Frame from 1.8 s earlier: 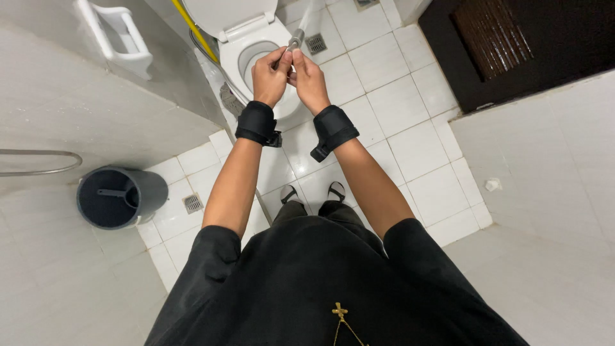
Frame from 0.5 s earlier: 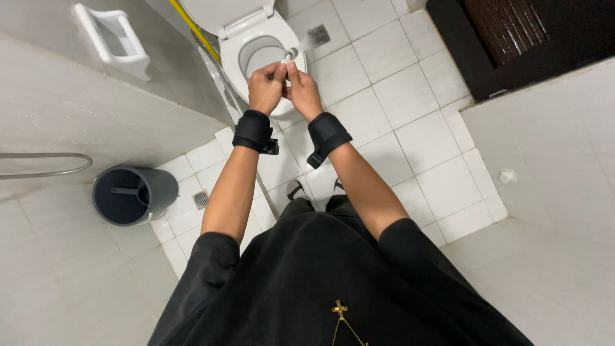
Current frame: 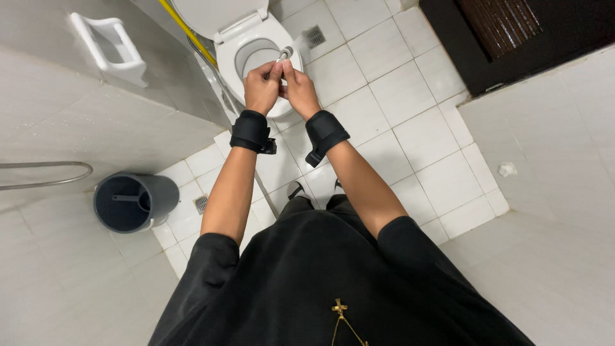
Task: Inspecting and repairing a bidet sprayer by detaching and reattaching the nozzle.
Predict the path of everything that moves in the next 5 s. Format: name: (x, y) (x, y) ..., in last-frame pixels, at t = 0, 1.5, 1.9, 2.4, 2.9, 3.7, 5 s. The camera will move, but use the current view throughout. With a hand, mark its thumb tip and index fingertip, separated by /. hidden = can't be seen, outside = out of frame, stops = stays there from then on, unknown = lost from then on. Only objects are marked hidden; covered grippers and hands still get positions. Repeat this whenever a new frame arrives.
chrome bidet sprayer with hose: (283, 59) (281, 56) (276, 53) (273, 57) (281, 92) (225, 199) (196, 218)
left hand: (279, 64)/(281, 63) (276, 62)/(280, 63) (272, 60)/(276, 61) (269, 65)/(275, 66) (282, 99)/(281, 90) (222, 209)/(224, 208) (194, 222)/(198, 215)
right hand: (288, 61)/(273, 72) (284, 58)/(272, 72) (279, 56)/(269, 70) (276, 61)/(268, 74) (287, 96)/(277, 93) (242, 195)/(243, 189) (205, 217)/(204, 211)

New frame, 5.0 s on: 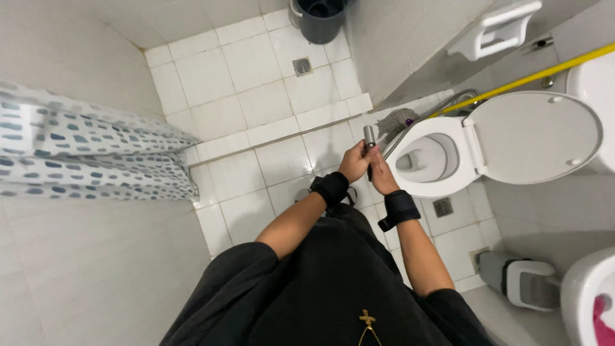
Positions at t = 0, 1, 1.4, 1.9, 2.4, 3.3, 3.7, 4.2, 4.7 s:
chrome bidet sprayer with hose: (370, 143) (388, 128) (391, 128) (387, 119) (381, 109) (373, 87) (385, 82) (387, 72) (386, 70)
left hand: (375, 148)/(376, 146) (392, 133)/(390, 133) (397, 133)/(395, 130) (391, 126)/(389, 121) (384, 115)/(383, 111) (379, 95)/(372, 96) (389, 89)/(383, 92) (389, 79)/(382, 84) (388, 81)/(387, 69)
right hand: (374, 153)/(370, 145) (391, 137)/(378, 135) (396, 134)/(379, 133) (390, 127)/(376, 127) (385, 121)/(372, 124) (380, 95)/(364, 111) (391, 90)/(375, 104) (392, 82)/(378, 95) (394, 78)/(378, 91)

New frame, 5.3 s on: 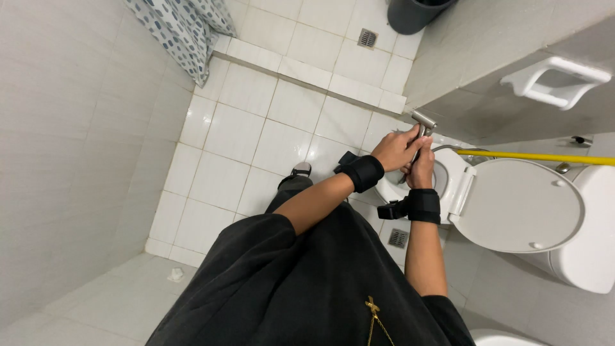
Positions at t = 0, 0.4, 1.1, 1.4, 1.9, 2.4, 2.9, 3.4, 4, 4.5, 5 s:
chrome bidet sprayer with hose: (424, 124) (424, 125) (419, 124) (419, 124) (418, 124) (417, 124) (417, 126) (417, 131) (400, 145) (387, 155) (381, 160)
left hand: (425, 139)/(421, 121) (423, 140)/(418, 124) (423, 140)/(414, 132) (423, 140)/(415, 127) (421, 142)/(413, 128) (421, 142)/(414, 129) (421, 144)/(412, 134) (418, 142)/(410, 129) (405, 155)/(400, 155) (388, 163)/(390, 168) (384, 171)/(384, 171)
right hand: (433, 137)/(410, 145) (433, 138)/(410, 145) (428, 136)/(405, 141) (428, 136)/(405, 142) (426, 137)/(405, 136) (424, 139)/(403, 136) (422, 139)/(403, 137) (420, 143)/(401, 137) (404, 158)/(390, 150) (389, 169)/(374, 163) (386, 174)/(373, 166)

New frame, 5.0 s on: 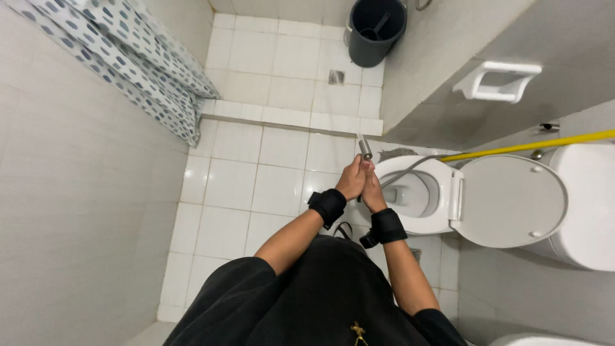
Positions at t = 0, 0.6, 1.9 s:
chrome bidet sprayer with hose: (366, 153) (354, 160) (352, 181)
left hand: (369, 162)/(369, 163) (359, 167)/(359, 168) (359, 193)/(351, 189)
right hand: (370, 166)/(359, 160) (359, 171)/(349, 166) (361, 187)/(347, 182)

